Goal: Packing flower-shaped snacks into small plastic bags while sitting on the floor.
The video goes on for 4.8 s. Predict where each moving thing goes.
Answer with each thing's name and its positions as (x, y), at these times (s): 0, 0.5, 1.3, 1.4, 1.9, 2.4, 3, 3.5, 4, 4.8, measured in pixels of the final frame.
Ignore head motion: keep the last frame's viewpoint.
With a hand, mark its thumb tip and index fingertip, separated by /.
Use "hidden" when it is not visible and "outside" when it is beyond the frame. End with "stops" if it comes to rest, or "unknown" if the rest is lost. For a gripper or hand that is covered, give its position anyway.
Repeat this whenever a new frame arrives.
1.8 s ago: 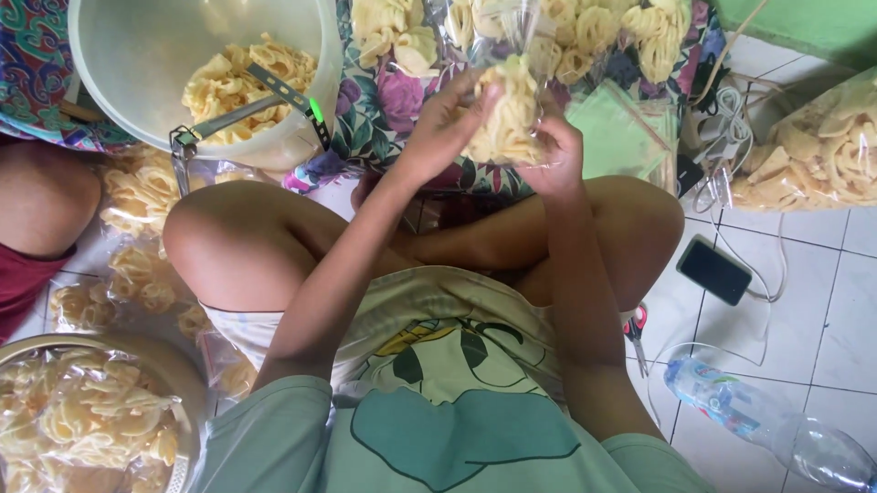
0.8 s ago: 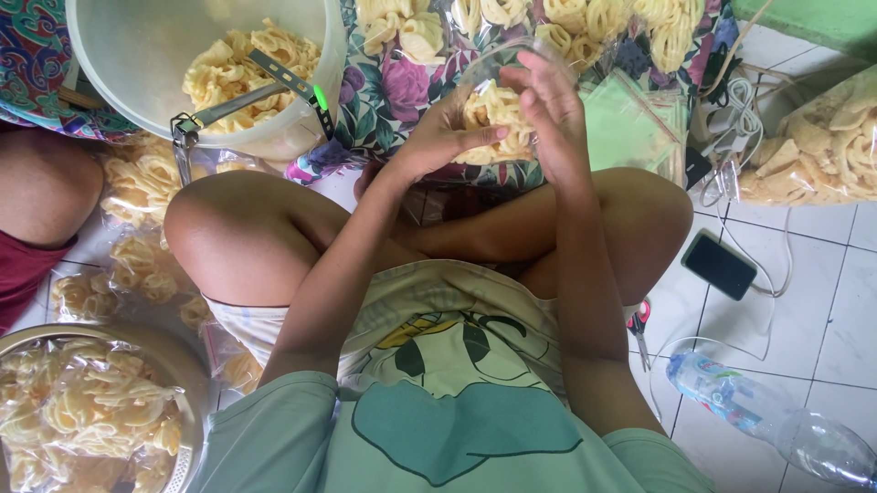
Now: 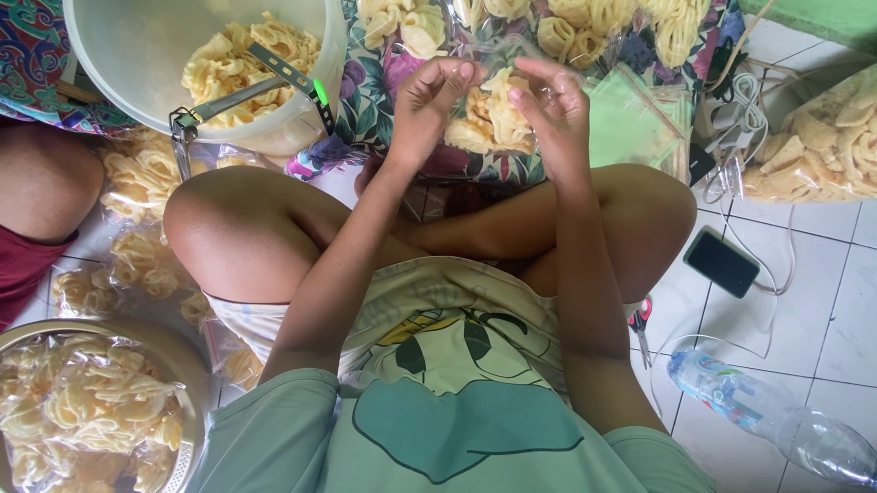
small clear bag of flower-shaped snacks: (492, 110) (482, 127) (487, 143) (488, 142) (481, 151) (482, 152) (443, 88) (459, 98) (461, 93) (496, 112)
left hand: (469, 72)/(479, 71) (485, 88)/(494, 74) (484, 95)/(490, 98) (484, 91)/(488, 98) (488, 92)/(495, 94) (489, 96)/(497, 96) (370, 33)/(382, 24) (404, 37)/(414, 33) (393, 36)/(403, 29) (491, 131)/(481, 79)
right hand: (512, 92)/(517, 64) (490, 86)/(496, 69) (515, 100)/(516, 103) (522, 93)/(521, 96) (498, 95)/(497, 87) (509, 98)/(511, 100) (695, 73)/(685, 65) (552, 81)/(541, 93) (538, 135)/(538, 110) (511, 110)/(527, 64)

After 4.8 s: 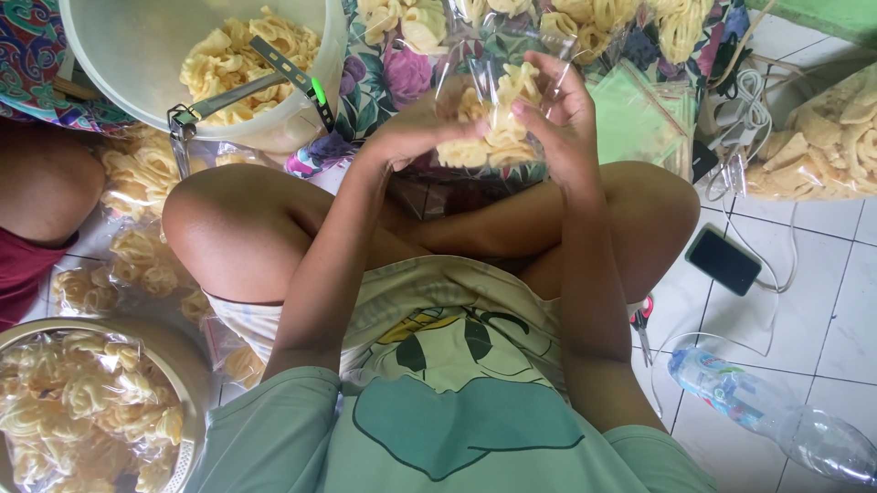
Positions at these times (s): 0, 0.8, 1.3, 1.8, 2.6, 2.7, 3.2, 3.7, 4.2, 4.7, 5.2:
small clear bag of flower-shaped snacks: (496, 110) (492, 100) (501, 114) (506, 119) (489, 83) (490, 88) (486, 98) (494, 99) (493, 117) (497, 119) (499, 104)
left hand: (491, 129)/(481, 76) (499, 145)/(500, 113) (499, 141)/(497, 110) (510, 132)/(509, 103) (472, 75)/(469, 48) (478, 86)/(474, 51) (473, 88)/(477, 62) (479, 95)/(487, 53) (493, 99)/(507, 65) (491, 90)/(508, 86) (457, 61)/(496, 44)
right hand: (512, 108)/(528, 60) (513, 122)/(525, 55) (505, 126)/(530, 67) (512, 105)/(527, 78) (613, 62)/(577, 67) (589, 71)/(570, 62) (634, 67)/(615, 93) (612, 80)/(622, 60) (537, 89)/(534, 71) (530, 90)/(533, 70) (490, 130)/(510, 90)

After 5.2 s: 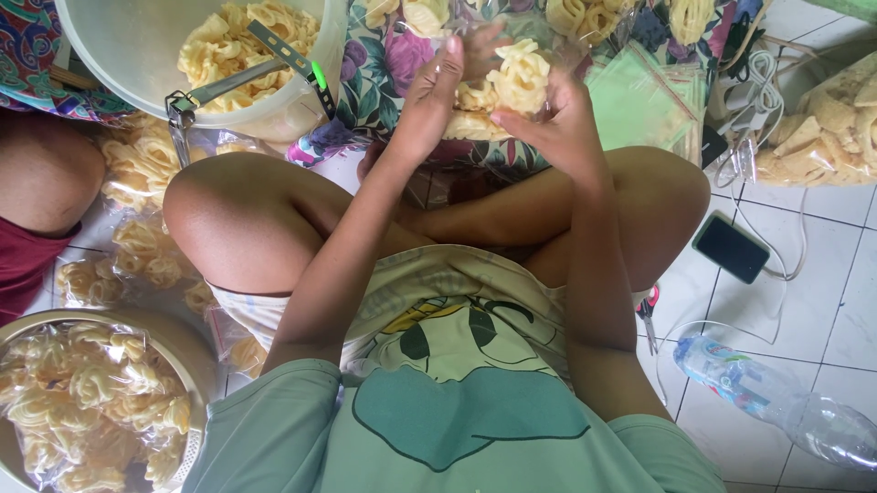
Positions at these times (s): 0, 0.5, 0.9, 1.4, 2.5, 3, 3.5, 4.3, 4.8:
small clear bag of flower-shaped snacks: (503, 89) (489, 85) (489, 97) (500, 101) (512, 99) (507, 116) (498, 110) (498, 96) (490, 99)
left hand: (459, 43)/(500, 25) (453, 43)/(487, 16) (466, 56)/(493, 30) (471, 55)/(494, 37) (515, 109)/(485, 9) (506, 82)/(517, 63) (487, 64)/(501, 35) (472, 58)/(478, 48) (449, 46)/(465, 21)
right hand: (493, 116)/(514, 74) (507, 100)/(526, 30) (509, 90)/(515, 44) (537, 72)/(533, 50) (568, 58)/(560, 43) (547, 63)/(537, 56) (520, 86)/(535, 43) (555, 64)/(558, 52) (531, 104)/(544, 39)

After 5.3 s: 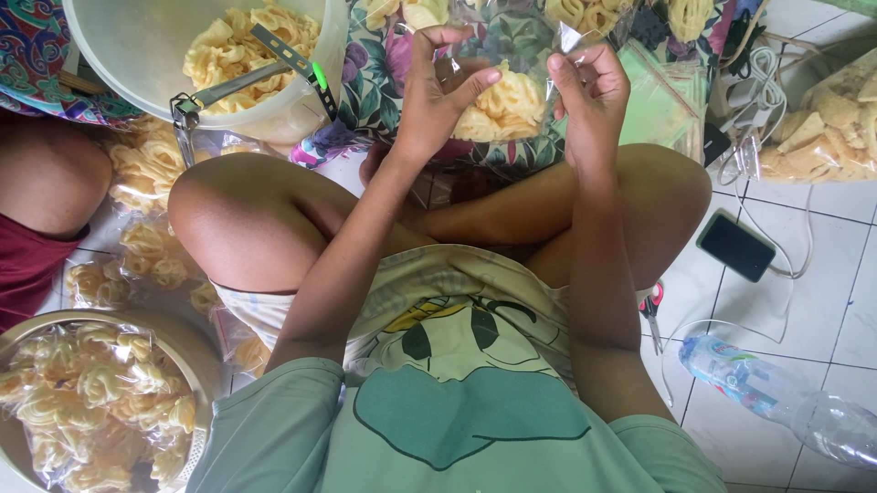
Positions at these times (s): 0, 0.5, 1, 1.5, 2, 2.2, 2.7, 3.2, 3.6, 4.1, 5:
small clear bag of flower-shaped snacks: (502, 93) (505, 106) (503, 101) (504, 120) (496, 115) (496, 105) (432, 148) (65, 394) (93, 386) stops
left hand: (494, 75)/(463, 40) (470, 60)/(469, 62) (465, 58)/(474, 36) (446, 65)/(453, 86) (463, 74)/(469, 69) (451, 75)/(466, 70) (376, 162)/(395, 142) outside/(1, 370) (71, 367)/(65, 343) (499, 18)/outside outside
right hand: (555, 57)/(563, 70) (587, 51)/(593, 67) (562, 72)/(567, 50) (570, 77)/(563, 76) (556, 73)/(550, 87) (550, 72)/(580, 79) (573, 57)/(582, 61) (565, 72)/(535, 96) (516, 105)/(506, 112) (517, 93)/(523, 140) (510, 71)/(607, 12)

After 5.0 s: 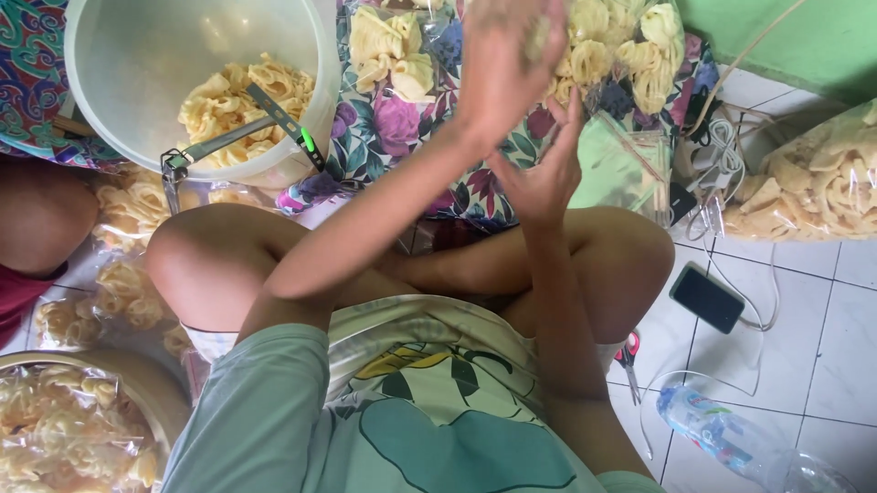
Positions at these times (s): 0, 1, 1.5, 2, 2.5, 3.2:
small clear bag of flower-shaped snacks: (532, 38) (446, 163) (459, 185) (444, 189) (445, 194) (453, 184)
left hand: (561, 21)/(582, 20) (427, 134)/(428, 148) (460, 150)/(464, 130) (453, 141)/(461, 138) (458, 152)/(471, 150) (445, 146)/(455, 136)
right hand: (491, 137)/(577, 93) (491, 172)/(488, 128) (503, 139)/(506, 135) (482, 147)/(476, 135) (473, 151)/(470, 143) (522, 143)/(520, 139)

